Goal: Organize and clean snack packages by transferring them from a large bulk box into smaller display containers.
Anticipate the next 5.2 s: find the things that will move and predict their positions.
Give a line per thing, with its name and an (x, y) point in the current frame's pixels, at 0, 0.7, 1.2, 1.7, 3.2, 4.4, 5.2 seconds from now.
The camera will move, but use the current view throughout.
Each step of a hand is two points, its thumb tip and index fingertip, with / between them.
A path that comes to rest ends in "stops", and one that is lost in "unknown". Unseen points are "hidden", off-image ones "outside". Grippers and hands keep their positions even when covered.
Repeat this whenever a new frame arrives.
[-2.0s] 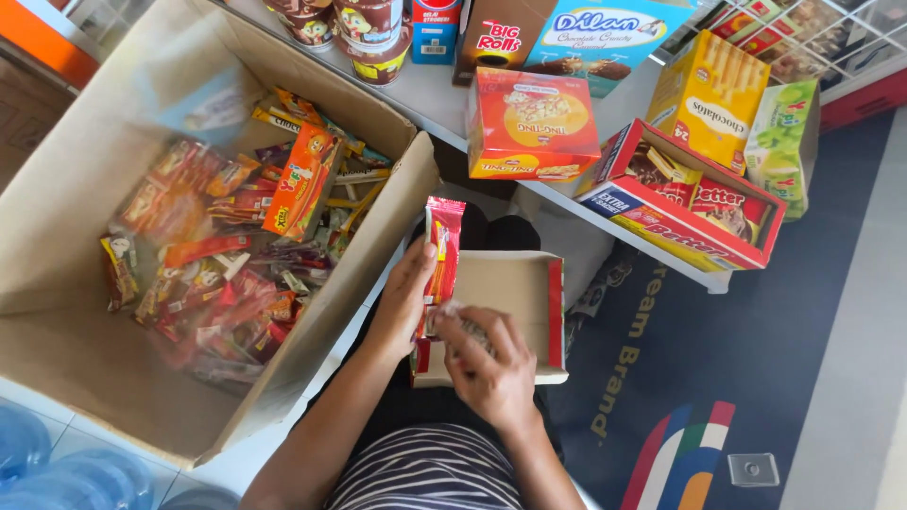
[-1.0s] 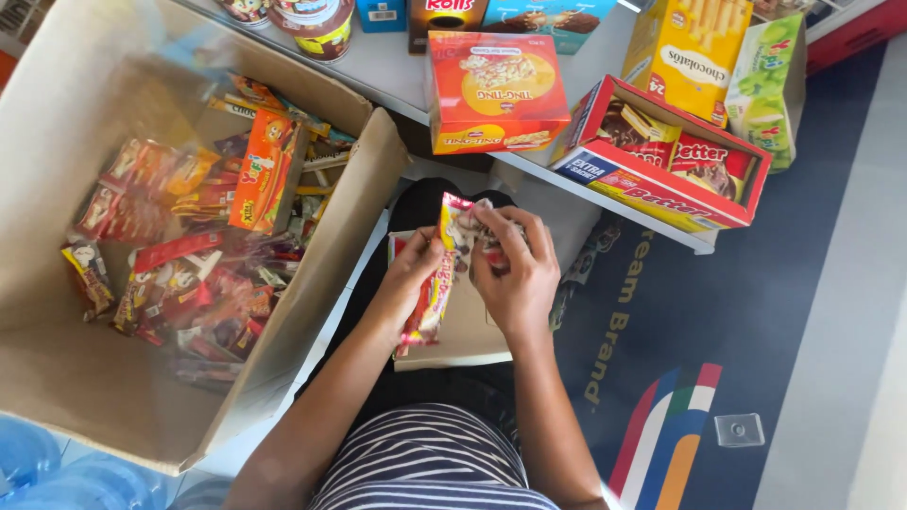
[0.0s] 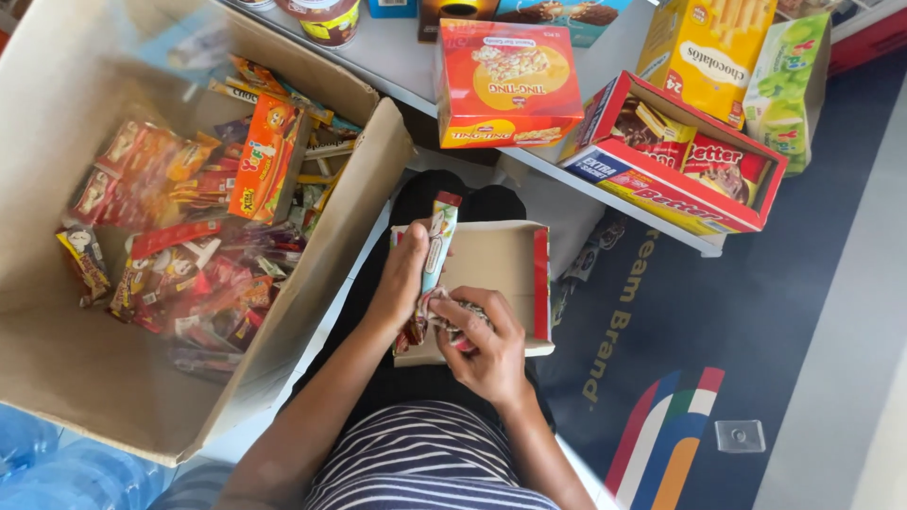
red and yellow Beng-Beng bar: (432, 269) (421, 277) (426, 270) (465, 263) (408, 283) stops
red and yellow Beng-Beng bar: hidden hidden hidden hidden hidden (148, 177) (403, 290)
red and white checkered cloth: (453, 320) (459, 336) (465, 334) (510, 324) (447, 302) (500, 317) (423, 300)
left hand: (415, 233)/(444, 243) (411, 221)/(428, 217) (405, 213)/(429, 219) (436, 236)/(424, 207) (414, 289)/(401, 249) (151, 152)/(127, 148) (378, 242)/(441, 201)
right hand: (445, 328)/(438, 299) (445, 344)/(439, 313) (463, 329)/(459, 297) (486, 322)/(507, 301) (440, 304)/(431, 267) (487, 303)/(497, 275) (418, 295)/(410, 278)

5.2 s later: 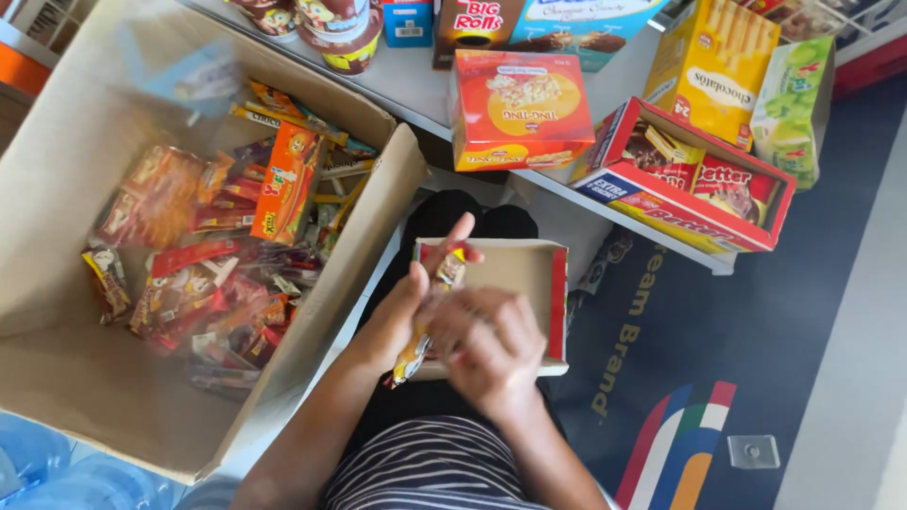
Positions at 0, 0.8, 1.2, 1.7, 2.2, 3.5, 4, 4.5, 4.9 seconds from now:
red and yellow Beng-Beng bar: (428, 315) (416, 308) (425, 305) (386, 285) (435, 309) (417, 284) (449, 323) (429, 301) (444, 328)
red and white checkered cloth: (451, 326) (446, 330) (475, 292) (466, 382) (482, 281) (442, 367) (492, 286) (486, 323) (484, 314)
left hand: (407, 268)/(465, 226) (396, 260)/(426, 216) (403, 253)/(444, 209) (324, 238)/(369, 179) (396, 267)/(450, 216) (395, 236)/(419, 216) (451, 273)/(467, 250) (415, 245)/(439, 240) (458, 263)/(469, 254)
right hand: (444, 320)/(439, 305) (434, 340)/(425, 308) (457, 289)/(458, 258) (452, 397)/(446, 371) (461, 277)/(460, 247) (421, 372)/(413, 358) (485, 274)/(498, 252) (468, 325)/(472, 303) (461, 320)/(464, 298)

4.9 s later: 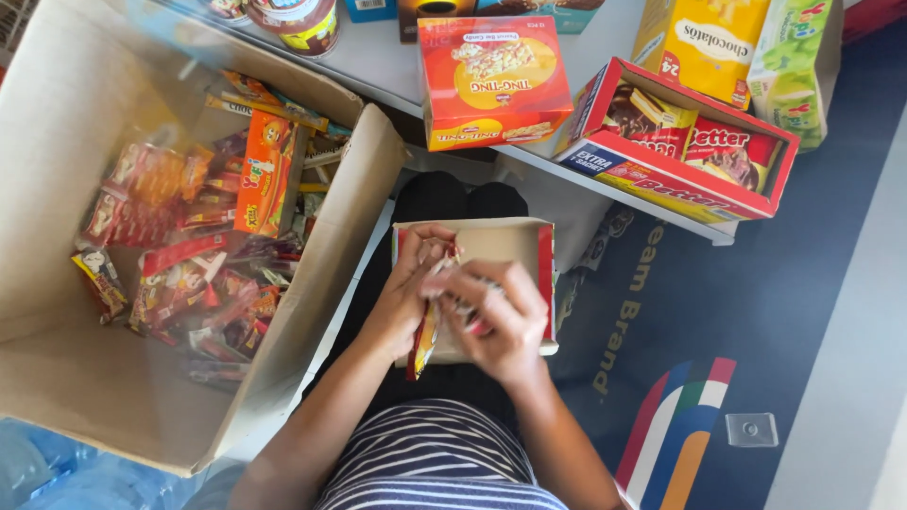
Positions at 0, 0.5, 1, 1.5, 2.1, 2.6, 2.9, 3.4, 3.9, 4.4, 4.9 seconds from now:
red and yellow Beng-Beng bar: (429, 315) (402, 271) (447, 279) (454, 300) (431, 288) (439, 288) stops
red and yellow Beng-Beng bar: (99, 283) (99, 283) (99, 283) (99, 283) (99, 283) (99, 283) (99, 283) (146, 257) (205, 224) (386, 258) (428, 267)
red and white checkered cloth: (459, 300) (434, 345) (478, 329) (499, 335) (484, 334) (493, 332) (507, 328) (499, 317) (496, 313) (399, 259) (461, 247)
left hand: (436, 247)/(449, 237) (371, 226)/(413, 217) (433, 241)/(468, 226) (410, 267)/(405, 244) (426, 315)/(425, 275) (259, 227)/(266, 206) (203, 225)/(187, 191) (223, 208)/(210, 191) (150, 206)/(181, 181) (357, 228)/(397, 211) (413, 234)/(445, 212)
right hand: (438, 308)/(436, 285) (422, 348)/(417, 325) (451, 311)/(461, 282) (457, 304)/(470, 292) (446, 304)/(463, 298) (463, 311)/(471, 293) (487, 309)/(490, 286) (489, 336)/(492, 284) (495, 318)/(512, 280) (385, 295)/(408, 252) (469, 264)/(460, 227)

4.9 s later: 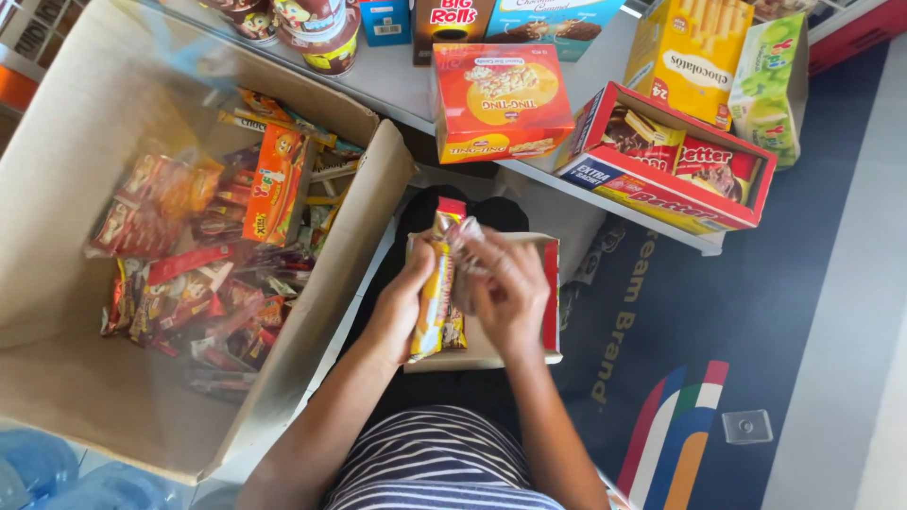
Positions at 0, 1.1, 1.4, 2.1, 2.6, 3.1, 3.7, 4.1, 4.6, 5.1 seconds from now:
red and yellow Beng-Beng bar: (437, 282) (418, 272) (397, 263) (431, 291) (442, 304) (431, 352) (433, 313) (454, 315) (459, 292) (438, 274)
red and white checkered cloth: (469, 262) (445, 318) (436, 342) (465, 301) (479, 295) (515, 299) (542, 273) (500, 276) (485, 305) (511, 360)
left hand: (423, 250)/(452, 229) (396, 232)/(421, 216) (363, 218)/(410, 212) (412, 251)/(460, 248) (427, 270)/(466, 252) (457, 347)/(484, 312) (446, 298)/(471, 281) (461, 295)/(481, 262) (448, 258)/(476, 231) (414, 240)/(433, 203)
right hand: (476, 279)/(469, 243) (436, 343)/(414, 307) (435, 369)/(403, 340) (461, 321)/(443, 288) (477, 306)/(466, 279) (495, 296)/(497, 279) (512, 279)/(528, 239) (500, 285)/(496, 250) (484, 323)/(465, 287) (496, 363)/(493, 341)

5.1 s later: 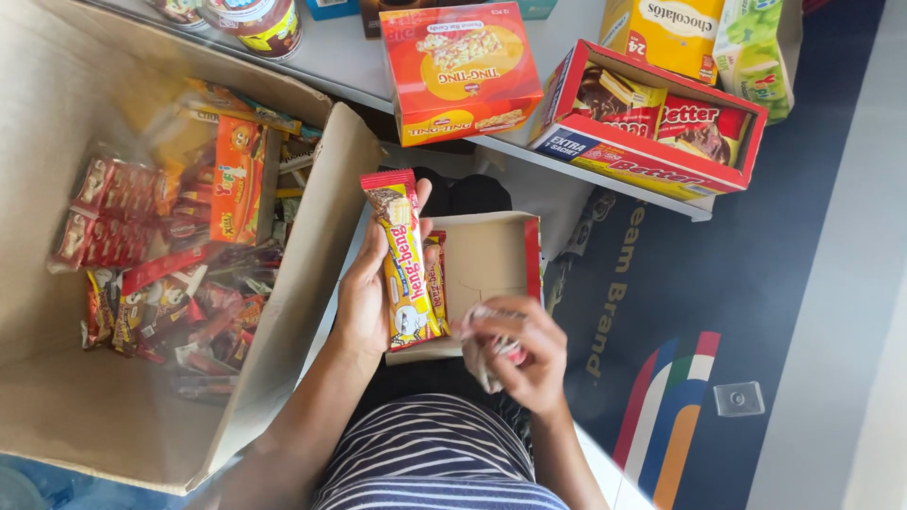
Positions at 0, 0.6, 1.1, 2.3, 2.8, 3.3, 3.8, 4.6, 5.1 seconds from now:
red and yellow Beng-Beng bar: (402, 261) (454, 297) (448, 301) (441, 303) (424, 290) (414, 276) (405, 278) (401, 292) (422, 312)
red and white checkered cloth: (489, 344) (499, 276) (485, 286) (457, 325) (435, 324) (415, 325) (422, 305) (445, 336) (449, 311)
left hand: (374, 227)/(395, 184) (444, 263)/(471, 252) (443, 257)/(475, 249) (445, 259)/(456, 231) (407, 248)/(438, 251) (388, 235)/(424, 238) (366, 234)/(418, 230) (377, 253)/(404, 233) (417, 280)/(428, 252)
right hand: (474, 348)/(468, 326) (483, 278)/(485, 248) (477, 291)/(475, 267) (456, 334)/(439, 311) (437, 343)/(414, 307) (421, 344)/(397, 314) (424, 325)/(396, 291) (433, 334)/(427, 305) (436, 311)/(432, 287)

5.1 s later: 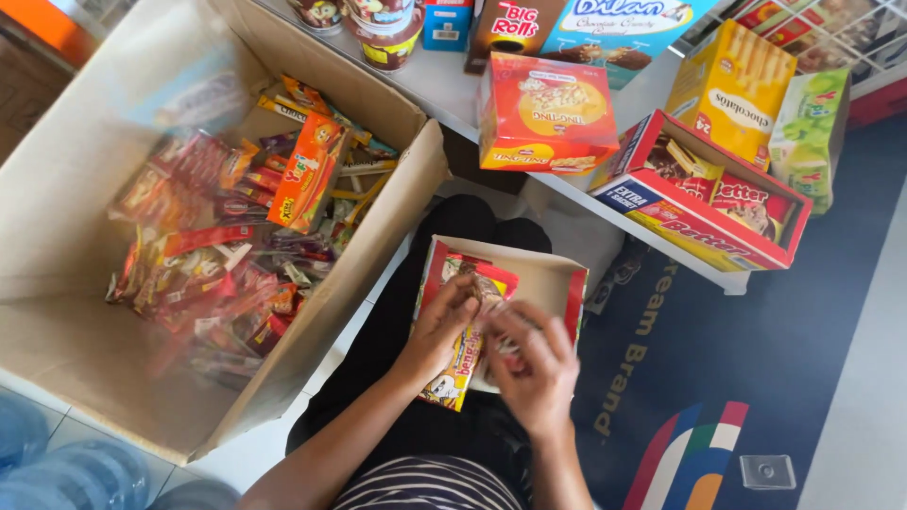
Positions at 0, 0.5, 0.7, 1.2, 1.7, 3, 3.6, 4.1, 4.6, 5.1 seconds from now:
red and yellow Beng-Beng bar: (466, 337) (430, 297) (468, 318) (465, 324) (437, 298) (445, 293) (506, 336) (510, 324) (497, 324) (496, 322)
red and white checkered cloth: (506, 340) (465, 371) (515, 320) (494, 327) (451, 374) (469, 329) (560, 305) (559, 297) (555, 319) (537, 334)
left hand: (469, 305)/(481, 282) (416, 267)/(417, 227) (462, 290)/(468, 265) (455, 287)/(476, 275) (417, 267)/(436, 261) (423, 287)/(442, 269) (506, 352)/(494, 337) (508, 346)/(502, 285) (486, 334)/(500, 308) (486, 334)/(493, 304)
right hand: (490, 337)/(497, 313) (451, 377)/(443, 352) (506, 315)/(512, 286) (489, 326)/(492, 295) (438, 386)/(433, 359) (460, 332)/(464, 304) (534, 293)/(544, 278) (546, 275)/(554, 259) (540, 304)/(549, 285) (521, 313)/(529, 293)

